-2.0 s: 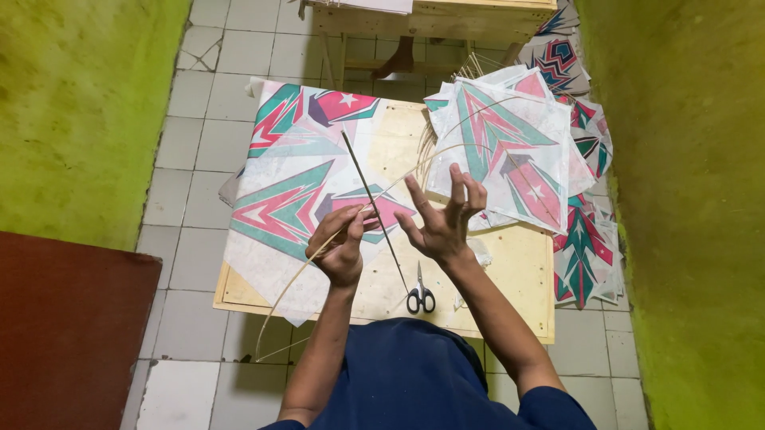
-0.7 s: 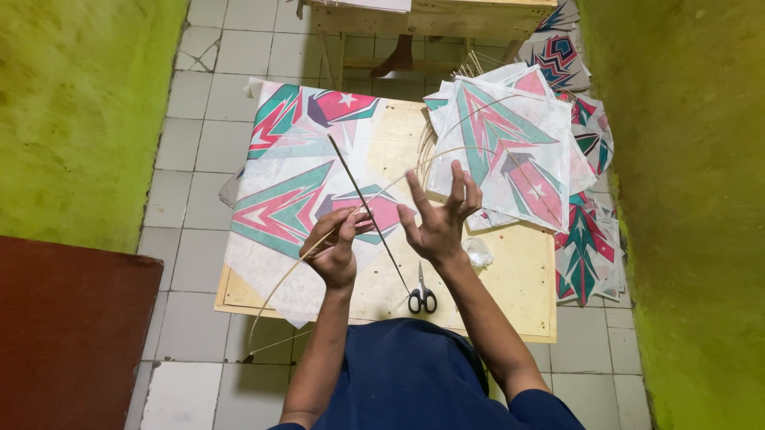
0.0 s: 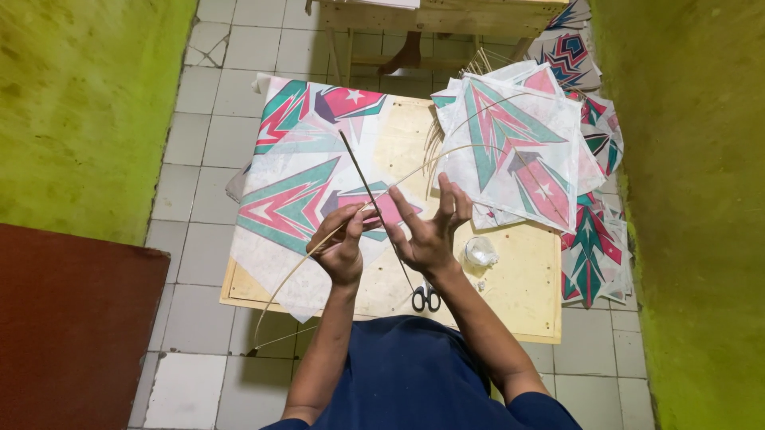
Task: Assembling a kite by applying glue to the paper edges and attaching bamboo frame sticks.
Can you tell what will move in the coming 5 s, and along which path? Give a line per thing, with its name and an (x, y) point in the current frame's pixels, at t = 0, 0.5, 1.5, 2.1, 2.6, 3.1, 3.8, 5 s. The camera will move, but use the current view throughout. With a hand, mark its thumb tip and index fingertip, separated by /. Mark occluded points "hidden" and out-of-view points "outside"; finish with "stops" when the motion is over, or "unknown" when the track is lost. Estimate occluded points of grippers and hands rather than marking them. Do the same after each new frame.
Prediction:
bamboo kite frame: (374, 202) (373, 200) (346, 194) (360, 197) (359, 196) (362, 195) (363, 199) (368, 211)
left hand: (362, 214)/(357, 209) (357, 214)/(353, 210) (327, 205)/(329, 198) (342, 207)/(346, 205) (343, 205)/(345, 200) (370, 209)/(351, 201) (373, 214)/(350, 205) (345, 223)/(354, 223)
right hand: (386, 223)/(389, 191) (405, 214)/(411, 181) (474, 265)/(483, 251) (460, 246)/(474, 249) (454, 257)/(464, 259) (452, 257)/(465, 262) (454, 259)/(474, 258) (409, 216)/(432, 178)

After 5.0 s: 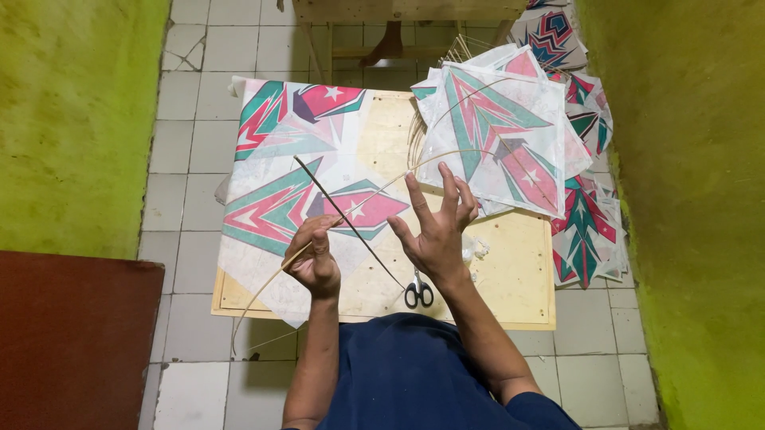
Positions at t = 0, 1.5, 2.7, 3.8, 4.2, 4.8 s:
right hand: (386, 216)/(406, 176) (383, 211)/(394, 179) (405, 190)/(418, 162) (423, 177)/(421, 152) (412, 189)/(427, 154) (423, 175)/(442, 145)

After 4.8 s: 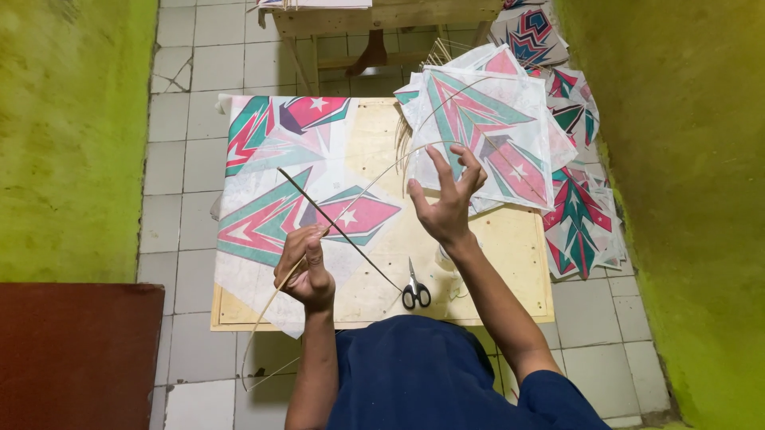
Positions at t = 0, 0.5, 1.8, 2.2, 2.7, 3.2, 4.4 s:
bamboo kite frame: (332, 223) (342, 222) (326, 222) (317, 219) (319, 223) (316, 225) (296, 232)
left hand: (314, 239)/(322, 236) (327, 239)/(333, 237) (313, 240)/(320, 237) (297, 233)/(308, 228) (299, 240)/(307, 235) (292, 239)/(305, 235) (269, 245)/(284, 239)
right hand: (410, 179)/(426, 149) (414, 179)/(416, 147) (426, 194)/(428, 172) (456, 260)/(463, 247) (434, 252)/(447, 249) (434, 252)/(449, 255) (392, 201)/(418, 162)

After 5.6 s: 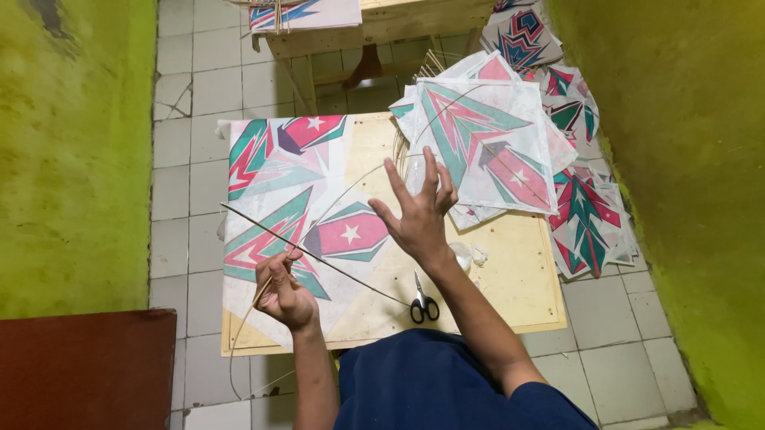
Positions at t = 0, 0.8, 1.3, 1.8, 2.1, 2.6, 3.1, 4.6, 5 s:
bamboo kite frame: (296, 247) (295, 240) (285, 237) (299, 231) (293, 238) (289, 252) (299, 285) (304, 289) (305, 290)
left hand: (272, 262)/(287, 257) (273, 254)/(284, 249) (263, 252)/(276, 245) (277, 245)/(286, 237) (271, 252)/(280, 244) (267, 268)/(279, 260) (276, 309)/(287, 296) (284, 311)/(293, 300) (283, 313)/(295, 300)
right hand: (369, 201)/(386, 164) (383, 184)/(394, 155) (461, 253)/(469, 246) (434, 256)/(451, 255) (436, 257)/(446, 260) (445, 271)/(466, 257) (414, 232)/(427, 184) (406, 213)/(424, 172) (388, 226)/(404, 182)

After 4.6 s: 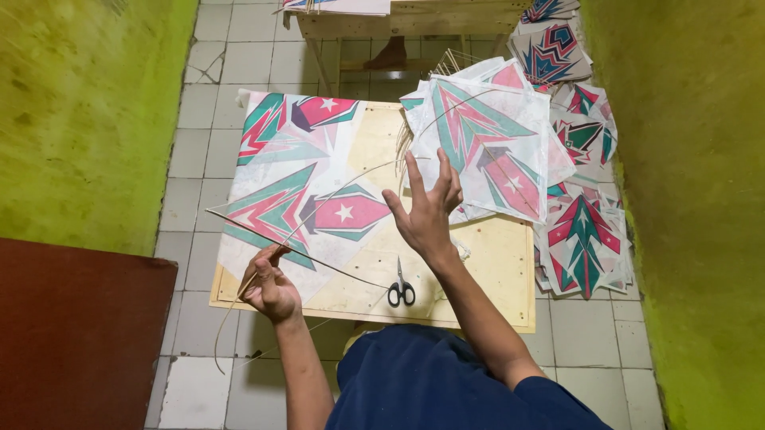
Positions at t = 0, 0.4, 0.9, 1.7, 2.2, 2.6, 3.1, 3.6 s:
bamboo kite frame: (282, 245) (283, 246) (284, 246) (285, 241) (281, 235) (290, 220) (294, 205) (289, 204)
left hand: (260, 261)/(271, 253) (259, 261)/(272, 253) (263, 261)/(273, 254) (263, 257)/(273, 248) (258, 250)/(274, 247) (263, 232)/(277, 228) (271, 213)/(283, 215) (266, 208)/(280, 225)
right hand: (383, 191)/(405, 156) (364, 200)/(385, 162) (391, 185)/(417, 155) (387, 185)/(406, 154) (454, 219)/(464, 204) (432, 260)/(445, 246) (427, 252)/(444, 253) (429, 252)/(446, 245)

